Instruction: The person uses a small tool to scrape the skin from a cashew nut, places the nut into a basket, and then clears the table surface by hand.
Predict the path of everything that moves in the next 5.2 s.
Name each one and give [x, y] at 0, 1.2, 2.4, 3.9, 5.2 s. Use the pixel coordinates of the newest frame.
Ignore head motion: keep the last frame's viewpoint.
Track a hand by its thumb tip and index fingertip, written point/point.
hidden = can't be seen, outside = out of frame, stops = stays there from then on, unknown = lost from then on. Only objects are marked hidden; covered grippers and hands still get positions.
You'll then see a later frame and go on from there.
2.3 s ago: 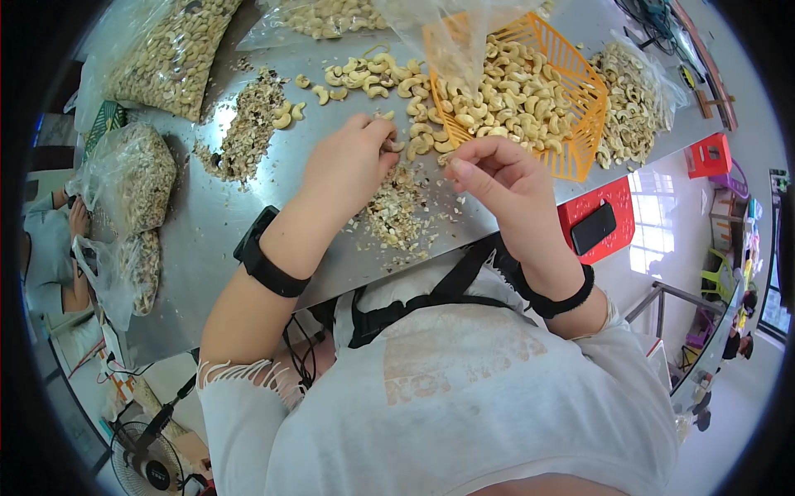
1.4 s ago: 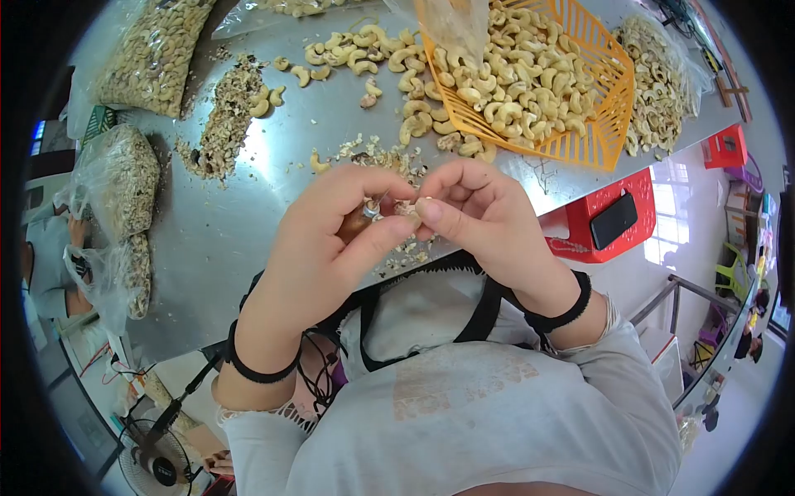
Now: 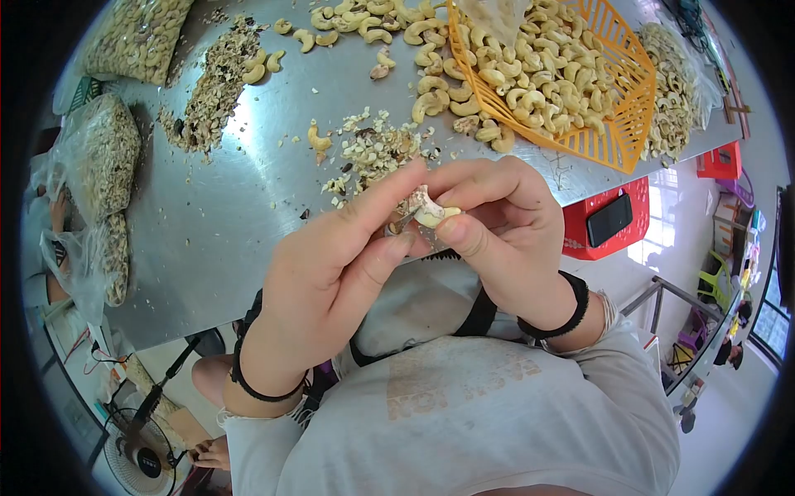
small wooden-handled scraping knife: [397, 224] [386, 227] [387, 229] [399, 237] [401, 240]
left hand: [395, 245]/[410, 170] [381, 243]/[404, 181] [378, 239]/[403, 184] [392, 257]/[413, 204] [397, 257]/[410, 204]
right hand: [448, 231]/[450, 203] [448, 235]/[443, 207] [442, 218]/[438, 200] [442, 213]/[420, 180] [424, 245]/[424, 175]

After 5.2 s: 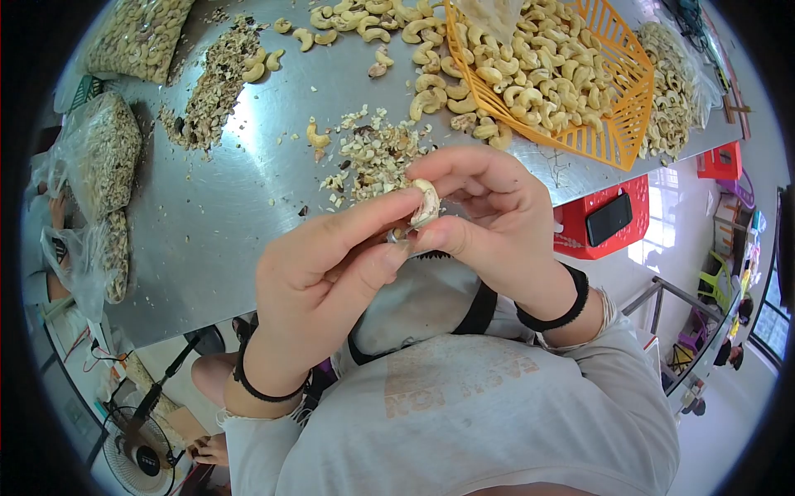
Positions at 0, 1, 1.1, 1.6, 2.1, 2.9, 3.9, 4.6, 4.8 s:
cashew nut with patchy skin: [426, 203] [425, 211] [428, 214] [428, 223] [423, 220] [430, 214] [435, 222] [435, 213] [436, 214]
left hand: [392, 251]/[405, 199] [390, 254]/[405, 208] [384, 253]/[399, 205] [398, 267]/[396, 173] [396, 254]/[411, 191] [389, 259]/[415, 208] [399, 269]/[421, 217] [397, 257]/[414, 209] [400, 249]/[419, 196]
right hand: [419, 239]/[419, 169] [427, 238]/[421, 179] [433, 243]/[423, 181] [434, 249]/[415, 191] [422, 251]/[411, 196] [428, 244]/[418, 186] [436, 245]/[415, 191] [447, 233]/[413, 178] [457, 230]/[415, 178]

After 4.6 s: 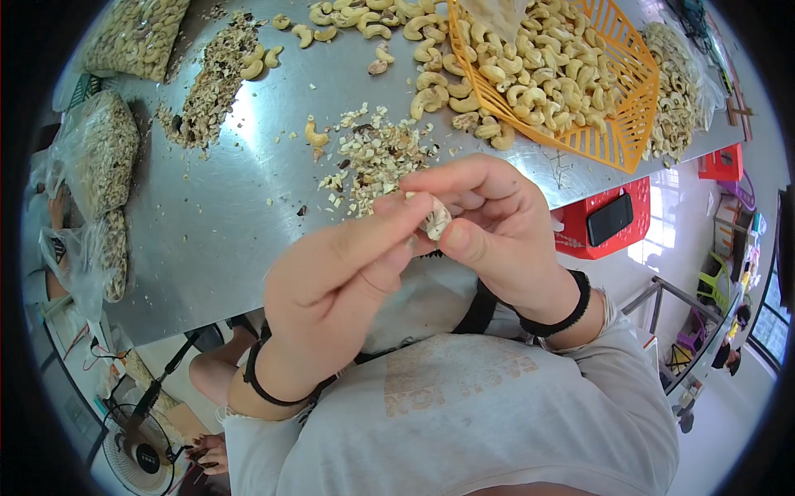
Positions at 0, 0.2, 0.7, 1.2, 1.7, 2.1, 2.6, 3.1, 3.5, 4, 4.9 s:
small wooden-handled scraping knife: hidden hidden [403, 261] [390, 244] [378, 227] [390, 216] [375, 216] [381, 222] [386, 227] stops
cashew nut with patchy skin: [436, 218] [437, 220] [433, 240] [431, 214] [421, 213] [424, 202] [424, 195] [432, 206] [425, 207] [421, 214] [419, 207]
left hand: [397, 262]/[414, 214] [400, 255]/[420, 200] [406, 277]/[415, 192] [398, 255]/[425, 214] [378, 248]/[392, 190] [380, 234]/[391, 170] [377, 223]/[384, 159] [399, 235]/[423, 175] [393, 239]/[407, 186] [388, 245]/[414, 174] [386, 244]/[400, 165]
right hand: [448, 240]/[414, 182] [459, 238]/[415, 182] [445, 272]/[426, 219] [425, 248]/[414, 192] [434, 250]/[413, 188] [440, 226]/[415, 166] [438, 213]/[411, 163] [434, 228]/[417, 172] [429, 228]/[417, 173] [420, 241]/[414, 185] [416, 239]/[417, 178]

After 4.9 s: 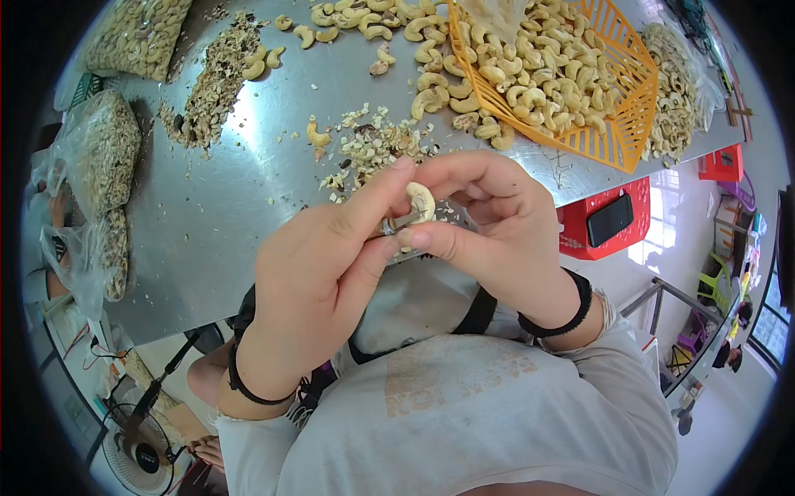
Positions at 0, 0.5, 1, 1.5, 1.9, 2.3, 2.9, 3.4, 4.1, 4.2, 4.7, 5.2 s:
small wooden-handled scraping knife: [389, 227] [403, 225] [365, 205] [377, 209] [396, 220] [394, 224] [399, 215] [399, 217] [398, 220] [398, 220] [396, 221] [410, 219]
cashew nut with patchy skin: [420, 205] [423, 214] [416, 201] [421, 175] [426, 191] [423, 201] [426, 198] [426, 207] [426, 205] [425, 209] [426, 197] [426, 199]
left hand: [387, 242]/[401, 164] [384, 240]/[413, 184] [368, 221]/[380, 166] [382, 222]/[391, 153] [394, 241]/[412, 163] [394, 244]/[409, 167] [391, 237]/[411, 180] [390, 234]/[421, 173] [392, 235]/[419, 172] [389, 229]/[424, 173] [389, 238]/[408, 182] [398, 238]/[423, 175]
right hand: [416, 237]/[417, 176] [412, 243]/[420, 202] [423, 235]/[410, 182] [453, 178]/[408, 167] [448, 172]/[406, 159] [443, 187]/[403, 182] [446, 188]/[413, 177] [443, 198]/[415, 184] [446, 203]/[419, 185] [437, 207]/[416, 186] [445, 201]/[423, 180] [439, 208]/[419, 179]

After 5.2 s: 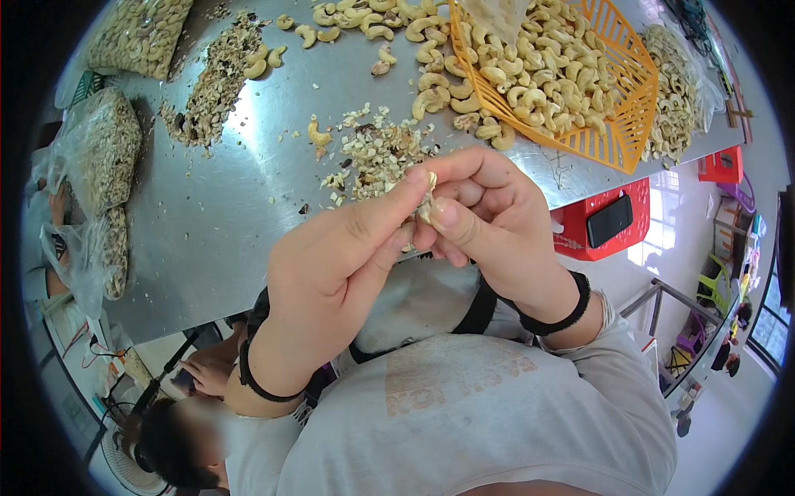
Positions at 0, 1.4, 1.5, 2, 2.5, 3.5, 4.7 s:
small wooden-handled scraping knife: [411, 218] [363, 223] [361, 224] [348, 226] [305, 206] [267, 222] [382, 227]
cashew nut with patchy skin: [427, 198] [402, 223] [401, 227] [412, 226] [697, 103] hidden [467, 237]
left hand: [399, 237]/[425, 175] [394, 220]/[403, 191] [394, 221]/[402, 193] [378, 218]/[385, 186] [329, 198]/[347, 174] [286, 216]/[288, 194] [394, 239]/[395, 221]
right hand: [440, 207]/[421, 178] [415, 234]/[406, 208] [417, 234]/[407, 212] [434, 214]/[414, 197] [707, 110]/[700, 101] [675, 141]/[667, 131] [466, 198]/[449, 218]

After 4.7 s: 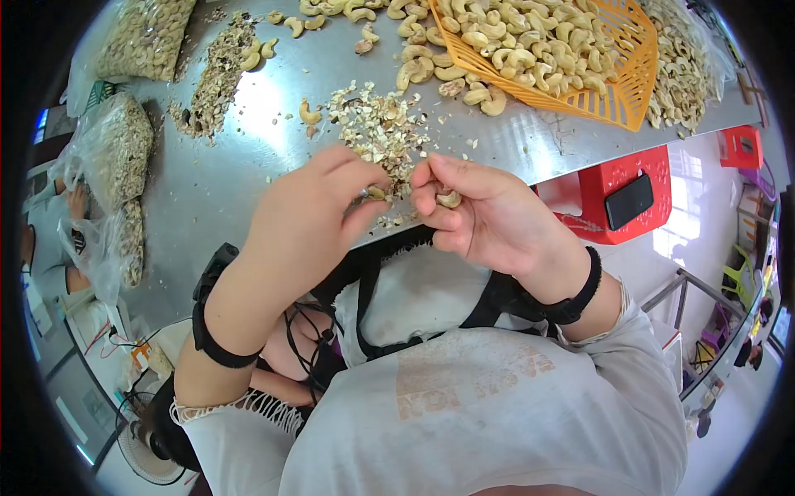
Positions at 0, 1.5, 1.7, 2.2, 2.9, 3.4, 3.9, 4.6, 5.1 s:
small wooden-handled scraping knife: [364, 195] [323, 169] [339, 180] [288, 114] [356, 168] [262, 133] [225, 125] [310, 6] outside
cashew nut with patchy skin: [448, 198] [420, 201] [408, 196] [411, 198] [414, 188] [717, 96] hidden hidden hidden
yellowish cashew piece: [309, 115] [309, 115] [309, 115] [309, 113] [399, 168] hidden hidden hidden hidden
left hand: [377, 207]/[376, 187] [328, 172]/[320, 153] [369, 190]/[352, 172] [303, 120]/[293, 110] [373, 170]/[367, 149] [299, 122]/[300, 123] [252, 112]/[253, 112] [325, 10]/outside [392, 4]/outside
right hand: [445, 158]/[427, 179] [409, 165]/[391, 185] [402, 151]/[378, 176] [404, 159]/[384, 183] [410, 142]/[378, 169] [729, 87]/[719, 80] [723, 63]/[714, 48] [430, 146]/[429, 114] [424, 145]/[429, 103]

